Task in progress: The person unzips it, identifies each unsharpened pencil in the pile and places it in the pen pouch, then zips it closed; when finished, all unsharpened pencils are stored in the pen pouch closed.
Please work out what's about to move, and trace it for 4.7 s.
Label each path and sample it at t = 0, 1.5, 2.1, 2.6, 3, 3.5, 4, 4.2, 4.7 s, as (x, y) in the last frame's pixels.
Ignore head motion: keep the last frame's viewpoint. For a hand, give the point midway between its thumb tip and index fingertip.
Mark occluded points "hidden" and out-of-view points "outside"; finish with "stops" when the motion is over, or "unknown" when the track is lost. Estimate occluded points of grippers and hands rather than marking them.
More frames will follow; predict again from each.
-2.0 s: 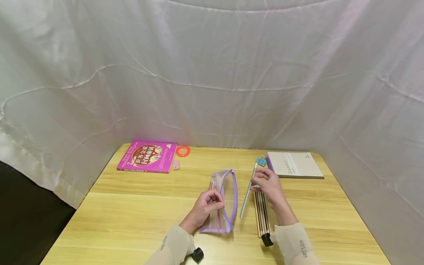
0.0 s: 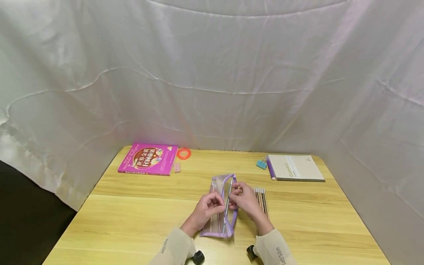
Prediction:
yellow unsharpened pencil: (257, 214) (257, 214) (257, 214) (257, 213) (256, 214) (259, 214) (256, 207) (255, 203) (251, 195)
right hand: (232, 192) (259, 196) (259, 199) (256, 199) (255, 200) (256, 200) (256, 192) (257, 189) (256, 180)

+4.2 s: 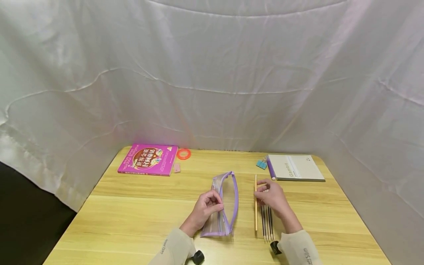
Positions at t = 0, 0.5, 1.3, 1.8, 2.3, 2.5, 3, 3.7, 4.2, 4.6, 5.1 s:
clear mesh pen pouch with purple trim: (223, 205) (222, 206) (222, 206) (221, 206) (221, 206) (221, 206) (220, 206) (222, 206) (225, 207) (227, 204) (228, 197)
yellow unsharpened pencil: (256, 203) (251, 195) (242, 192) (235, 194) (229, 200) (228, 201) (227, 204) (226, 206) hidden hidden hidden
left hand: (223, 205) (223, 205) (224, 206) (224, 206) (224, 205) (224, 205) (224, 205) (224, 206) (234, 215) (235, 227) (224, 223)
right hand: (257, 189) (256, 181) (249, 175) (240, 179) (233, 185) (233, 186) (232, 188) (238, 193) (239, 190) (238, 185) (241, 184)

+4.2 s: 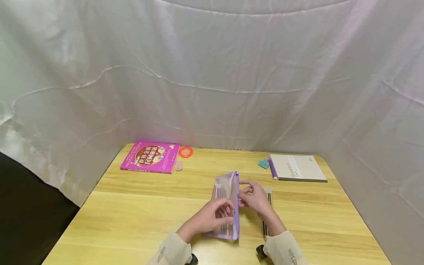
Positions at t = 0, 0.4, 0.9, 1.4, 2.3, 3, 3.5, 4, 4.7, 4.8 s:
clear mesh pen pouch with purple trim: (226, 205) (228, 202) (229, 196) (231, 192) stops
left hand: (236, 214) (236, 225) (225, 222) (224, 215) (218, 204) stops
right hand: (240, 189) (240, 185) (243, 183) (246, 184) (230, 200) (223, 214) (226, 207) (226, 203) stops

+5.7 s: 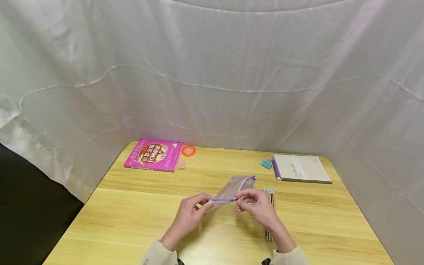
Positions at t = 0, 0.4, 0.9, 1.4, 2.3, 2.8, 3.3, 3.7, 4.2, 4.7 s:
clear mesh pen pouch with purple trim: (231, 192) (229, 193) (222, 195) (222, 195) (222, 196) (223, 196) (224, 196) (224, 199) (220, 192) (220, 189)
left hand: (216, 202) (212, 202) (201, 197) (198, 194) (195, 194) (197, 198) (197, 195) (197, 198) (196, 195) (196, 192)
right hand: (237, 200) (239, 200) (255, 193) (263, 187) (259, 183) (254, 194) (256, 194) (255, 201) (250, 200) (247, 196)

